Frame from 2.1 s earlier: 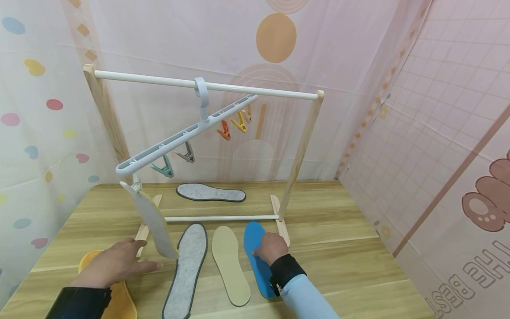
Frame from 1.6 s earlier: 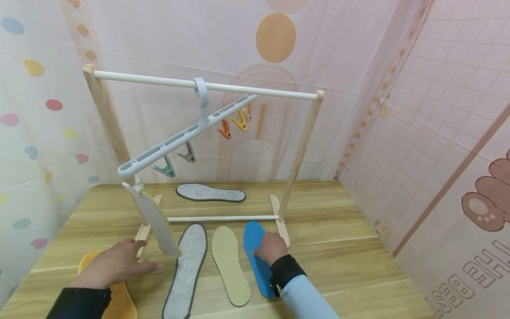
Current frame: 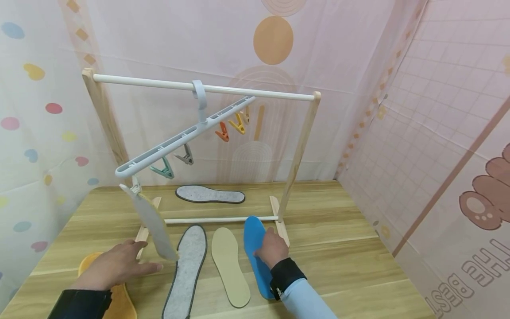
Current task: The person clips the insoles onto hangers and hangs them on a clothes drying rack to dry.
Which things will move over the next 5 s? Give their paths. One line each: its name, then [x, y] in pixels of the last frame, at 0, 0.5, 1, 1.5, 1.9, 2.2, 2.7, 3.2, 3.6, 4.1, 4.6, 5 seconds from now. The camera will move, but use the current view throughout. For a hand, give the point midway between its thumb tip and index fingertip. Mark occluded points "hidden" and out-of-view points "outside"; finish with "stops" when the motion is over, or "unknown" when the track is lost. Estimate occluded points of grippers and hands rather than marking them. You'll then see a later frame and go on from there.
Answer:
blue insole: [257, 258] [258, 256] [261, 253] [261, 248] [261, 245] [261, 243] [259, 239] [258, 235] [255, 233] [253, 231] [250, 229] [247, 229]
left hand: [144, 254] [145, 254] [144, 253] [145, 253] [145, 252] [145, 252] [142, 249] [136, 244] [131, 238] [128, 231] [122, 221] [124, 214]
right hand: [250, 242] [251, 239] [253, 237] [253, 232] [251, 232] [251, 230] [249, 228] [246, 225] [243, 224] [242, 222] [238, 221] [235, 222]

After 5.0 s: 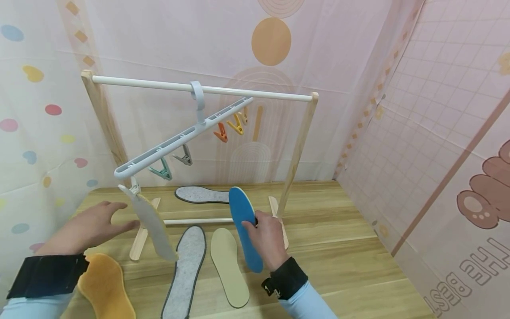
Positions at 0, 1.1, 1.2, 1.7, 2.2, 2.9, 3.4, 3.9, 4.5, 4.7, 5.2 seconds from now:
blue insole: [245, 229] [240, 229] [240, 229] [237, 229] [234, 229] [229, 231] [225, 231] [220, 229] [216, 228] stops
left hand: [123, 214] [125, 192] [126, 192] [129, 188] [138, 186] [155, 181] [161, 180] [165, 178] [167, 175] stops
right hand: [234, 222] [228, 221] [227, 221] [226, 223] [222, 223] [217, 224] [214, 225] [209, 225] [205, 223] stops

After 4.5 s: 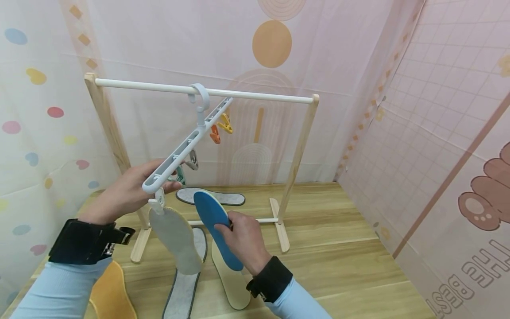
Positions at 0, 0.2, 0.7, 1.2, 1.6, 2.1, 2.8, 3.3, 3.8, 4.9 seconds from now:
blue insole: [218, 230] [218, 230] [214, 230] [214, 231] [212, 231] [210, 231] [209, 229] [207, 226] stops
right hand: [207, 225] [207, 225] [203, 225] [203, 225] [201, 224] [200, 224] [199, 222] [196, 218] stops

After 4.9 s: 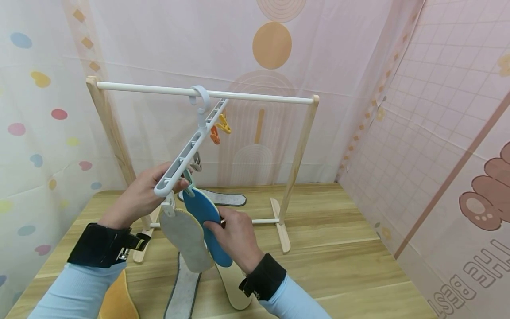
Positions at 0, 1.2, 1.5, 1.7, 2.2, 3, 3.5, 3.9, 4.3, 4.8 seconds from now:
blue insole: [207, 226] [184, 213] stops
left hand: [178, 178] [165, 178] [156, 180] [152, 183] [146, 189] [132, 202] [131, 213] [134, 223] [135, 232] [140, 236]
right hand: [196, 218] [202, 218] [203, 218] [204, 218] [207, 220] [211, 223] [214, 226] [218, 229] [220, 234] [221, 245]

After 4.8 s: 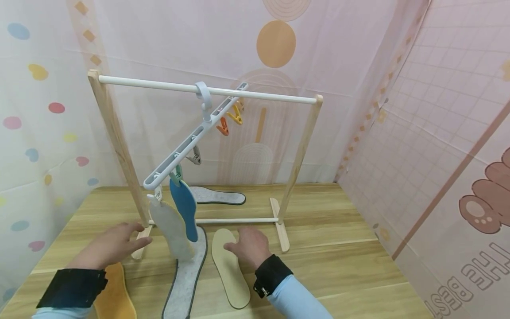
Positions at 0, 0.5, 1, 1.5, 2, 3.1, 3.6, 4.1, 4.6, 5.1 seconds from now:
left hand: [139, 233] [143, 239] stops
right hand: [221, 243] [222, 254] [220, 260] [218, 260] [219, 262] [220, 262] [221, 255] [221, 253] [221, 251] [224, 247]

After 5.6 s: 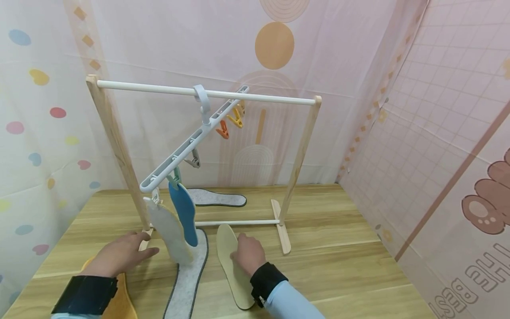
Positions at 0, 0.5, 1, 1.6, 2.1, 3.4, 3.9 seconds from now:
beige insole: [234, 266] [237, 262] [237, 256] [237, 250] [238, 243] [238, 237] [238, 235]
left hand: [145, 244] [143, 242] [143, 240] [143, 238] [142, 236] [137, 227] [137, 225]
right hand: [225, 249] [226, 244] [227, 238] [226, 235] [228, 229] [226, 227] [226, 225]

